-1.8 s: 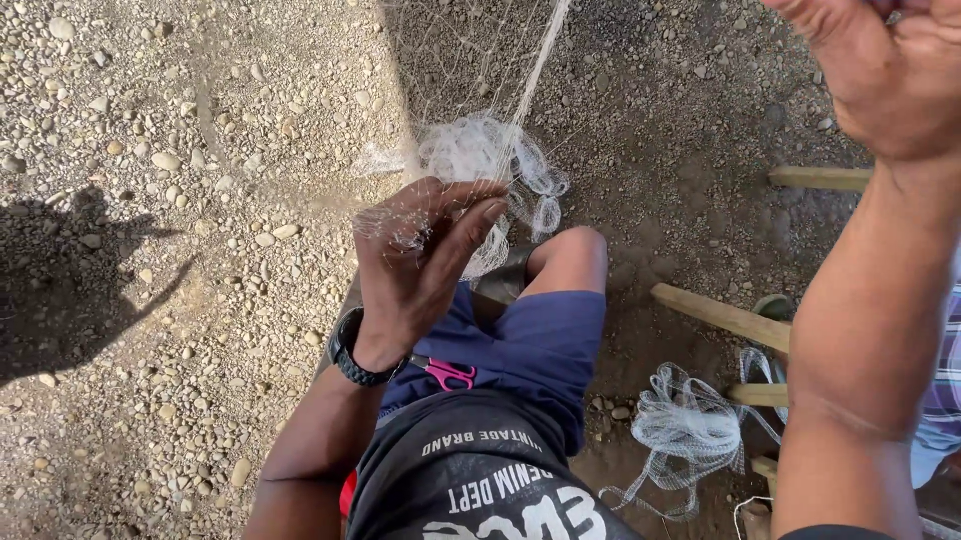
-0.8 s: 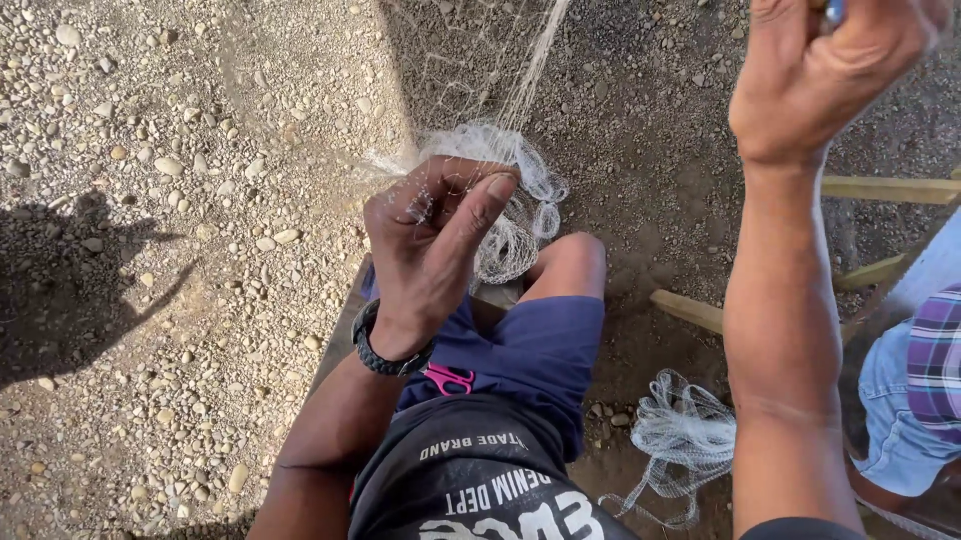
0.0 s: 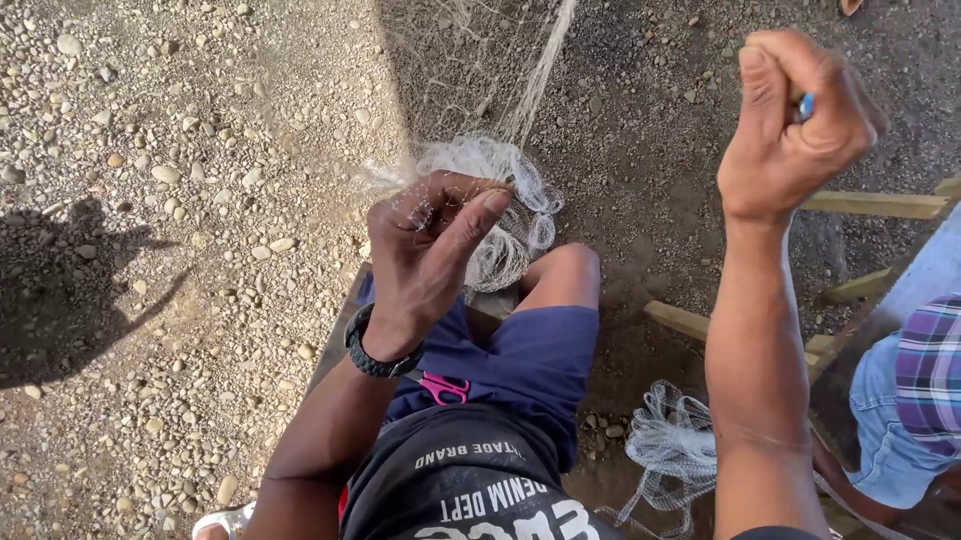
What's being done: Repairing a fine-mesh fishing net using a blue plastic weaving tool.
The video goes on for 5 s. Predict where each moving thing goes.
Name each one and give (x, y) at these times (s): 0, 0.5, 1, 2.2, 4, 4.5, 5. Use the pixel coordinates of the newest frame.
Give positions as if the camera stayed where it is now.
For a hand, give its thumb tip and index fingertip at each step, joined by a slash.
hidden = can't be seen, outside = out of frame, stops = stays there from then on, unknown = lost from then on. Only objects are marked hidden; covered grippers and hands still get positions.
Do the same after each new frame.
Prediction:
blue plastic netting needle: (806, 106) (720, 239) (491, 392) (513, 208) (720, 459) (637, 355) (604, 335)
white fine-mesh fishing net: (475, 144) (467, 132) (486, 142) (466, 141) (495, 164) (501, 140) (491, 126)
left hand: (498, 206)/(492, 209) (483, 199)/(479, 188) (492, 217)/(491, 205) (490, 194)/(499, 177) (504, 255)/(503, 229) (487, 191)/(514, 190) (479, 166)/(501, 157)
right hand: (753, 48)/(750, 50) (664, 234)/(656, 226) (488, 475)/(424, 374) (503, 257)/(491, 252) (663, 420)/(660, 398) (601, 343)/(594, 323) (576, 326)/(562, 311)

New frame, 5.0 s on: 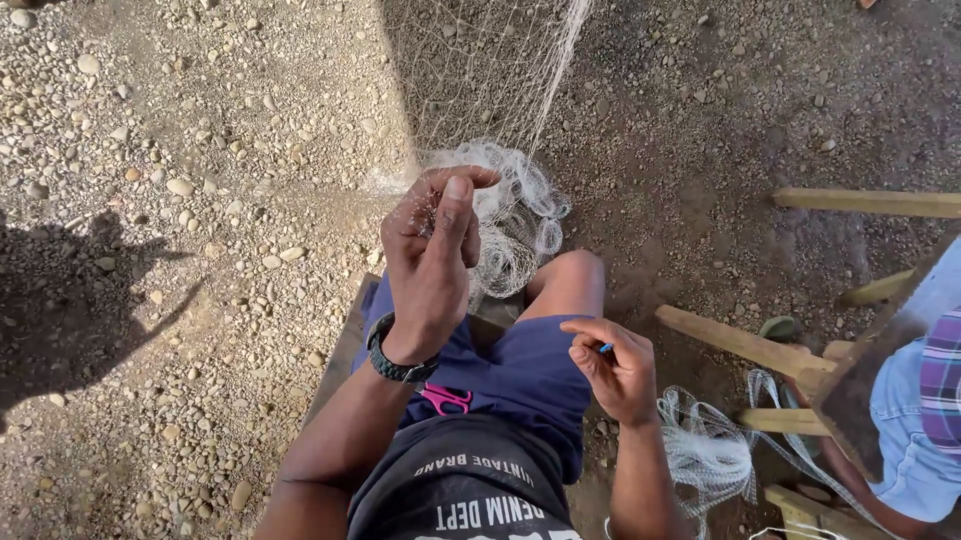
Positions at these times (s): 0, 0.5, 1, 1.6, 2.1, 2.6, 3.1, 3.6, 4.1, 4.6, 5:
blue plastic netting needle: (605, 348) (600, 237) (484, 135) (525, 161) (868, 230) (559, 278) (530, 249) (597, 253) (502, 287) (552, 208) (699, 124)
white fine-mesh fishing net: (480, 144) (457, 130) (446, 136) (466, 140) (447, 146) (484, 130) (479, 108) (446, 112) (459, 122) (454, 131) (413, 102)
left hand: (469, 185)/(492, 173) (466, 184)/(462, 163) (449, 208)/(467, 192) (466, 206)/(478, 191) (461, 210)/(472, 199) (503, 186)/(533, 172) (450, 134)/(487, 132) (448, 156)/(453, 143) (448, 149)/(470, 169) (463, 175)/(481, 197) (402, 143)/(415, 144)
right hand: (577, 339)/(562, 323) (604, 240)/(573, 226) (488, 141)/(480, 130) (538, 175)/(545, 125) outside/(950, 311) (525, 313)/(539, 236) (520, 236)/(507, 217) (588, 265)/(558, 228) (513, 288)/(477, 269) (567, 209)/(551, 157) (743, 126)/(700, 117)

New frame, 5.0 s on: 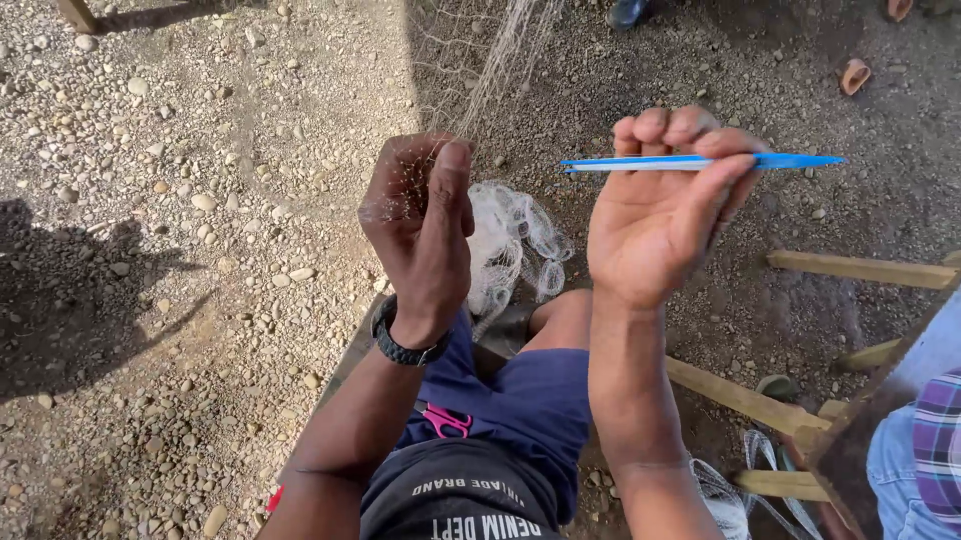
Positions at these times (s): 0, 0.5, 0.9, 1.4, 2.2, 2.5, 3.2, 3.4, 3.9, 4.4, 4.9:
blue plastic netting needle: (700, 162) (708, 160) (644, 346) (609, 412) (590, 406) (585, 406) (541, 457) (520, 421) (602, 203) (559, 226) (560, 226)
white fine-mesh fishing net: (466, 126) (455, 129) (499, 148) (528, 176) (521, 192) (522, 194) (529, 198) (531, 194) (514, 184) (517, 182) (525, 181)
left hand: (454, 157)/(462, 161) (434, 161)/(447, 168) (477, 172)/(492, 170) (517, 208)/(528, 197) (549, 259)/(548, 237) (542, 252)/(549, 238) (560, 274)/(560, 252) (535, 252)/(548, 233) (526, 238)/(532, 239) (546, 245)/(553, 240) (550, 242)/(554, 235)
right hand: (736, 165)/(701, 157) (684, 163)/(658, 145) (611, 311)/(595, 291) (576, 376)/(567, 354) (563, 374)/(552, 356) (558, 374)/(547, 353) (519, 433)/(505, 383) (531, 481)/(479, 369) (619, 207)/(619, 190) (576, 226)/(575, 204) (567, 270)/(585, 214)

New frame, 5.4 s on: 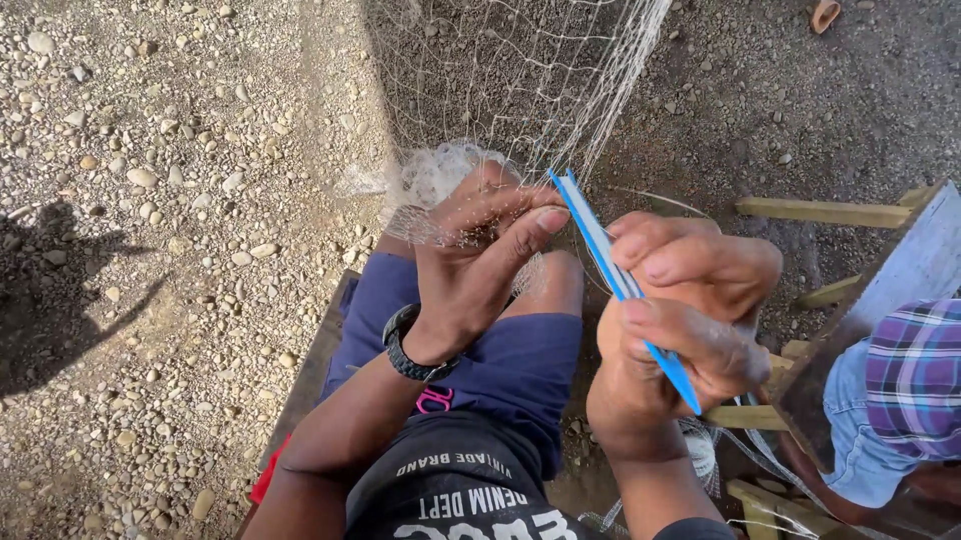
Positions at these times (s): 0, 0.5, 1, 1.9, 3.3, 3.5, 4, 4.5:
blue plastic netting needle: (620, 285) (860, 427) (704, 330) (594, 320) (511, 312) (503, 308) (505, 304) (567, 237)
white fine-mesh fishing net: (502, 144) (504, 148) (497, 143) (493, 143) (502, 140) (494, 138) (483, 137) (462, 140)
left hand: (550, 213)/(550, 193) (554, 213)/(555, 189) (528, 215)/(525, 188) (520, 192)/(547, 185) (506, 203)/(502, 179) (487, 162)/(494, 164) (485, 167)/(497, 171) (461, 176)/(481, 165)
right hand: (640, 326)/(617, 313) (952, 531)/(890, 439) (668, 312)/(668, 282) (563, 309)/(558, 279) (478, 288)/(483, 284) (477, 286)/(483, 282) (477, 282)/(481, 279) (593, 241)/(550, 192)

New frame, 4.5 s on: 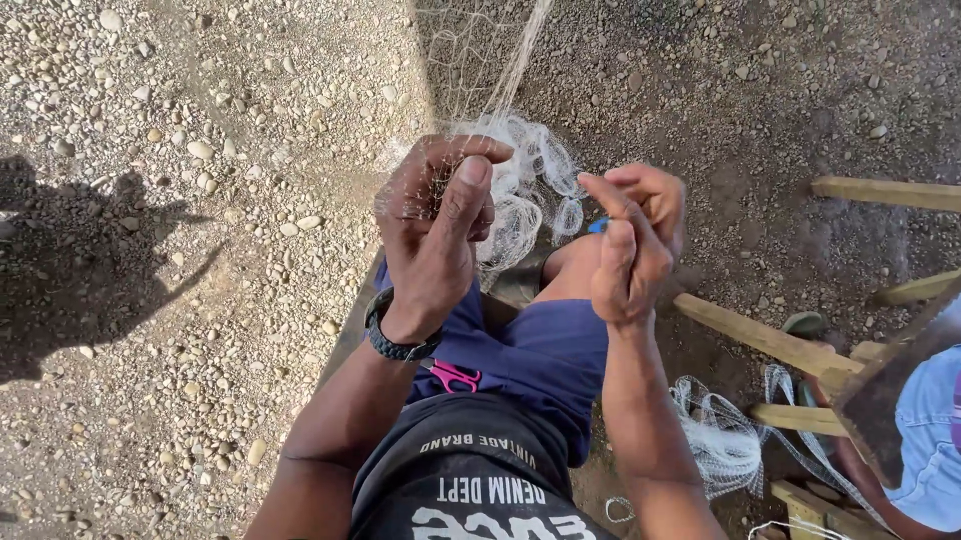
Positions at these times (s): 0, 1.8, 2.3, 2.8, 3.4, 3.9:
blue plastic netting needle: (599, 226) (934, 277) (782, 246) (697, 230) (692, 215) (927, 202)
white fine-mesh fishing net: (480, 120) (489, 140) (498, 125) (521, 128) (501, 131) (486, 132)
left hand: (478, 161)/(501, 147) (498, 208)/(506, 200) (525, 213)/(515, 202) (526, 193)/(543, 182) (527, 196)/(547, 194) (479, 191)/(508, 180)
right hand: (627, 233)/(583, 174) outside (763, 283)/(734, 245) (730, 247)/(661, 166) (661, 267)/(626, 175) (871, 214)/(850, 171)

